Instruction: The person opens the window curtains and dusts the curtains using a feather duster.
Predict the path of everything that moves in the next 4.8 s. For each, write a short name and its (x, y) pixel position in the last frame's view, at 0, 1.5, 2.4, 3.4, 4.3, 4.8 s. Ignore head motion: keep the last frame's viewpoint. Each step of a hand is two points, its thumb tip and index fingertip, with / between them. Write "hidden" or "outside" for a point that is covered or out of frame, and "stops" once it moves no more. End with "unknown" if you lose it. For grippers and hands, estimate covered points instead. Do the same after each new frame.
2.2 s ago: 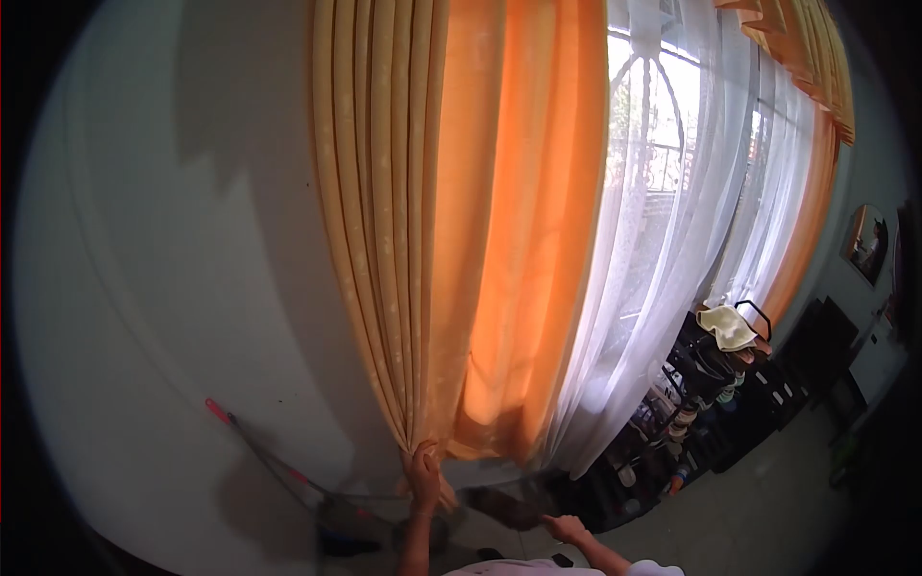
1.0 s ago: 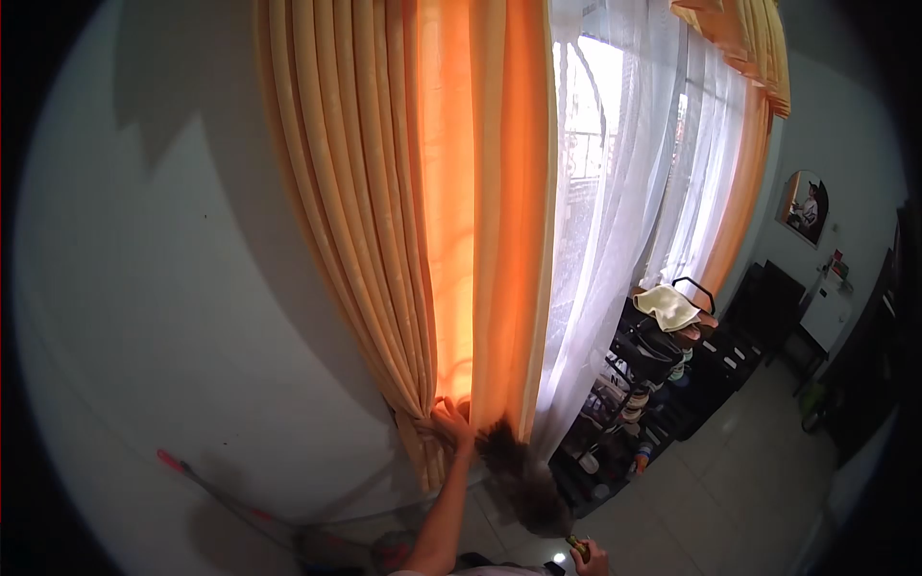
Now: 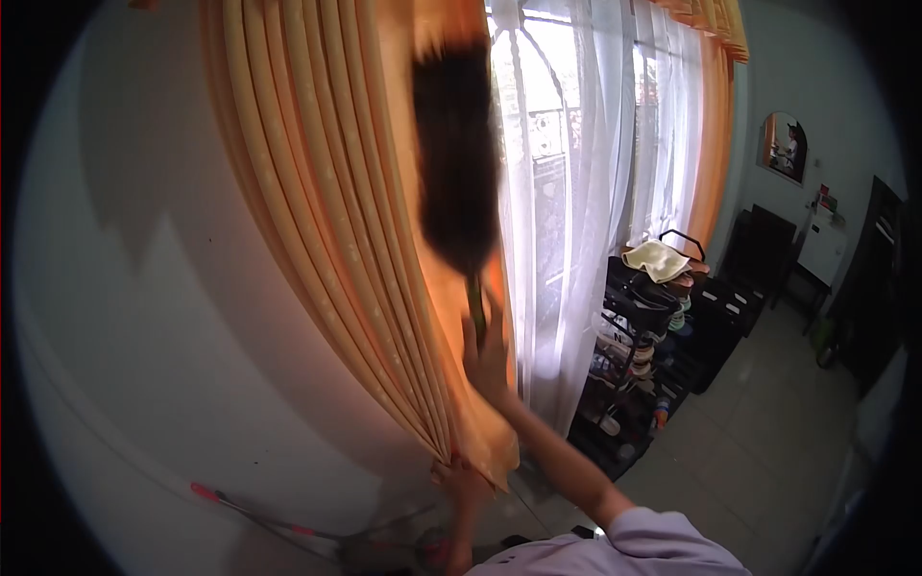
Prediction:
brown feather duster: (458, 166) (538, 478) (622, 461) (674, 331) (701, 220) (598, 283)
orange pleated curtain: (367, 230) (400, 202) stops
white sheer curtain: (559, 230) (559, 230) (559, 230) (559, 230) (558, 206) (540, 197)
left hand: (465, 467)/(457, 456) outside (644, 497)/(635, 499) (616, 280)/(606, 262) (601, 359)/(595, 353) (617, 403)/(615, 398)
right hand: (471, 324)/(490, 295) (562, 443)/(552, 441) (687, 472)/(685, 461) (706, 401)/(705, 411) (727, 302)/(721, 302) (658, 376)/(651, 345)

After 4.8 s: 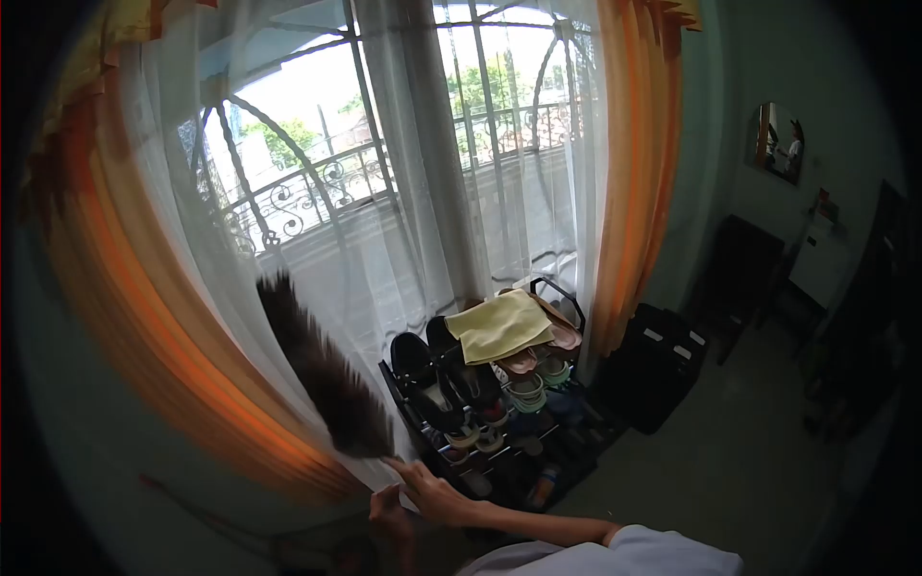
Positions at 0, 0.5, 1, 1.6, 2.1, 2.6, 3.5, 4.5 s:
brown feather duster: (331, 377) (433, 488) (455, 517) (448, 517) (472, 503) (341, 473) (377, 492) (412, 426)
white sheer curtain: (295, 274) (296, 284) (302, 278) (298, 293) (304, 291) (308, 279) (291, 291) (304, 291)
left hand: (396, 491)/(394, 486) (372, 490)/(371, 487) (387, 491)/(386, 484) (399, 500)/(400, 491) (308, 433)/(296, 429) (289, 401)/(288, 406) (290, 431)/(283, 435) (307, 429)/(299, 416)
right hand: (409, 489)/(396, 455) (502, 534)/(488, 518) (487, 540)/(479, 529) (491, 538)/(481, 530) (506, 531)/(501, 521) (390, 542)/(390, 524) (405, 540)/(419, 538) (380, 515)/(385, 517)

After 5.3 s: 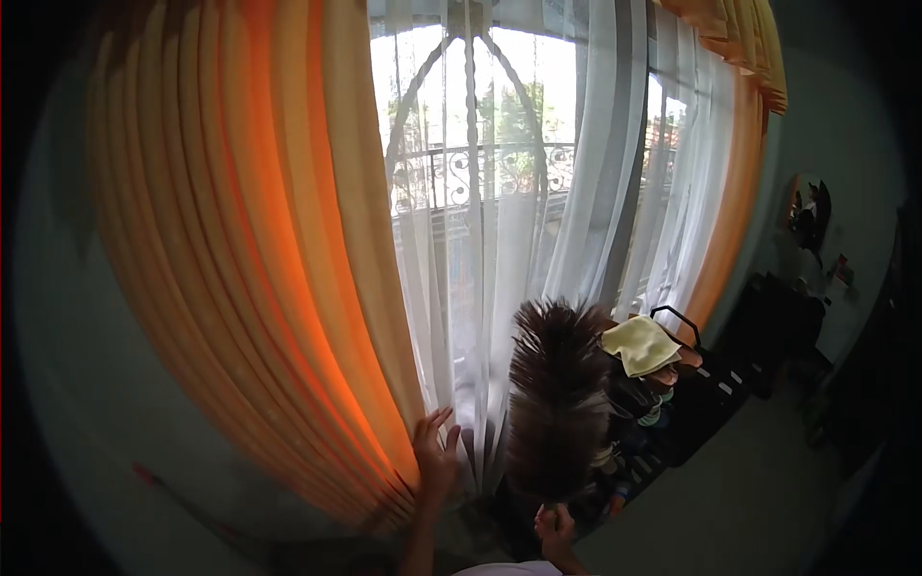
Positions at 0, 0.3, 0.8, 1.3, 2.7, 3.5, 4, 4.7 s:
brown feather duster: (558, 406) (578, 345) (472, 205) (448, 126) (616, 289) (691, 294) (697, 291) (649, 332)
orange pleated curtain: (267, 274) (267, 274) (267, 274) (267, 274) (267, 274) (220, 319) (205, 321) (183, 286)
white sheer curtain: (490, 245) (445, 258) (415, 295) (426, 289) (484, 276) (492, 290) (484, 295) (437, 312)
left hand: (455, 428)/(448, 413) (411, 465)/(407, 465) (404, 494)/(400, 495) (401, 503)/(398, 506) (472, 449)/(445, 429) (408, 419)/(364, 407) (377, 417)/(333, 406) (342, 493)/(344, 486)
right hand: (549, 509)/(540, 515) (538, 480)/(534, 474) (492, 347)/(504, 317) (496, 283)/(506, 248) (552, 463)/(577, 435) (608, 469)/(636, 439) (609, 470)/(638, 443) (608, 479)/(613, 464)

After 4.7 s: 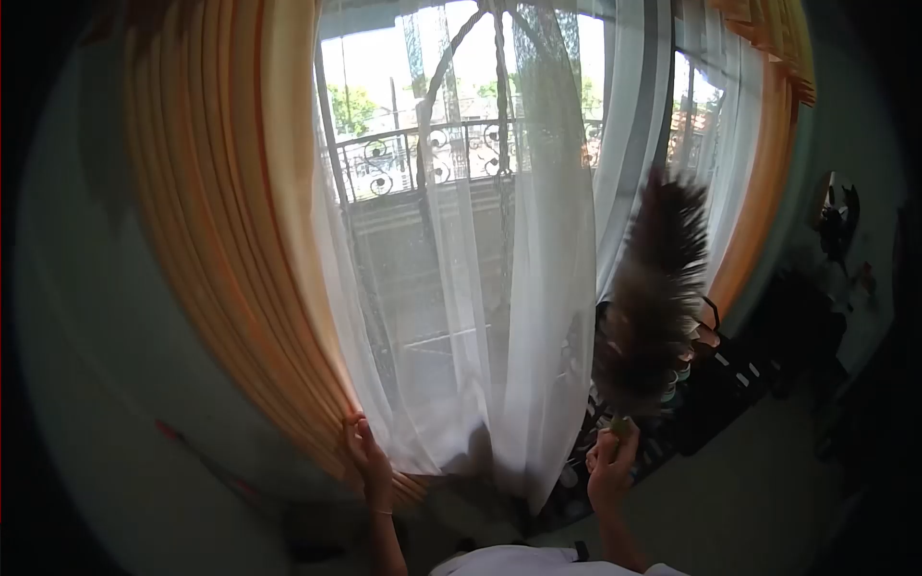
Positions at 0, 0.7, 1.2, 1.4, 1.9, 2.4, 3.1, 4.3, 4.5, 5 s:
brown feather duster: (654, 295) (507, 490) (431, 426) (475, 472) (490, 393) (496, 425) (465, 467) (432, 394) (459, 463) (535, 475)
white sheer curtain: (461, 259) (443, 259) (458, 236) (454, 233) (445, 240) (444, 257) (448, 255) (461, 267) (466, 265) (474, 262)
left hand: (362, 420)/(365, 415) (355, 421)/(360, 434) (381, 416)/(378, 412) (365, 414)/(358, 409) (381, 415)/(378, 415) (374, 415)/(374, 418) (375, 418)/(375, 423) (394, 419)/(395, 419) (401, 412)/(401, 407) (429, 405)/(412, 391)
right hand: (605, 433)/(612, 421) (547, 515)/(551, 506) (517, 504)/(517, 493) (544, 512)/(551, 507) (539, 482)/(542, 480) (557, 495)/(556, 498) (526, 517)/(536, 523) (482, 496)/(487, 495) (504, 514)/(516, 518) (562, 512)/(570, 523)

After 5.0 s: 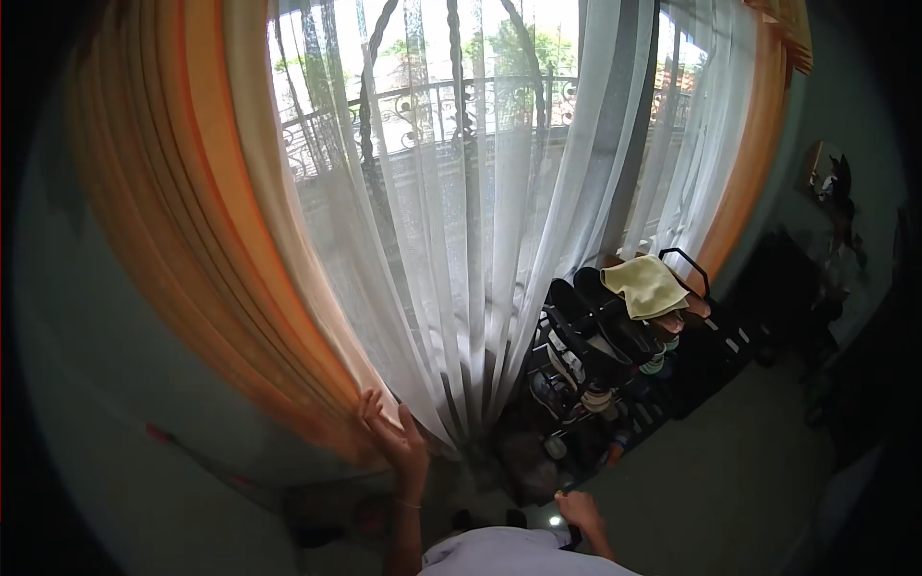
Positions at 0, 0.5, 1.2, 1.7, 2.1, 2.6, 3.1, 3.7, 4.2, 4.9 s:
brown feather duster: (524, 458) (497, 417) (495, 461) (510, 442) (545, 363) (484, 479) (477, 447) (573, 304) (494, 460) (486, 471)
white sheer curtain: (439, 238) (463, 224) (438, 231) (441, 230) (429, 228) (447, 217) (440, 216) (437, 230) (435, 225) (435, 220)
left hand: (401, 406)/(381, 392) (456, 326)/(443, 298) (422, 382)/(404, 360) (514, 323)/(512, 295) (441, 369)/(436, 349) (434, 397)/(432, 378) (441, 408)/(438, 388) (422, 426)/(419, 405) (427, 424)/(418, 402) (438, 424)/(423, 403)
right hand: (555, 496)/(564, 505) (543, 485)/(550, 488) (527, 490)/(532, 501) (551, 486)/(557, 491) (556, 476)/(554, 482) (524, 504)/(530, 509) (519, 495)/(528, 503) (559, 431)/(550, 445) (534, 501)/(543, 512) (522, 505)/(533, 513)

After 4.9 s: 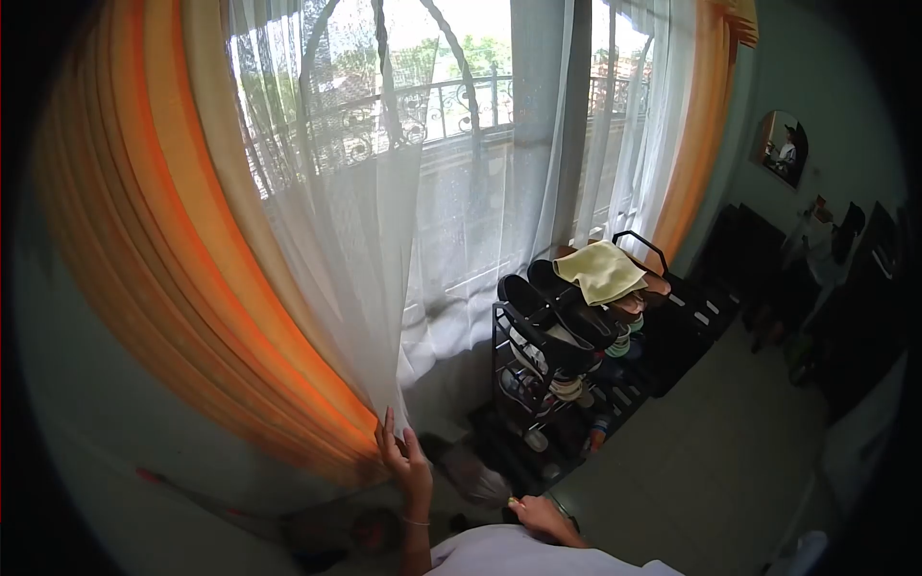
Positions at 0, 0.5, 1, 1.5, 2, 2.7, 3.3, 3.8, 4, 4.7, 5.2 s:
brown feather duster: (468, 472) (509, 446) (495, 464) (495, 369) (485, 434) (494, 390) (488, 408) (475, 397) (476, 435) (488, 463) (466, 402)
white sheer curtain: (382, 230) (400, 235) (390, 216) (381, 206) (388, 216) (389, 221) (391, 211) (389, 212) (386, 211) (385, 212) (377, 202)
left hand: (409, 430)/(392, 411) (510, 354)/(501, 319) (484, 312)/(470, 294) (426, 370)/(425, 364) (428, 383)/(428, 379) (423, 391)/(424, 386) (436, 397)/(435, 392) (437, 397)/(438, 392) (431, 397)/(431, 391) (416, 396)/(417, 390) (432, 395)/(433, 390)
right hand: (510, 501)/(522, 507) (543, 487)/(553, 495) (531, 498)/(542, 507) (536, 479)/(539, 483) (523, 493)/(527, 504) (528, 471)/(527, 485) (508, 464)/(511, 471) (498, 471)/(496, 483) (502, 483)/(507, 497) (512, 496)/(519, 508) (497, 480)/(502, 485)

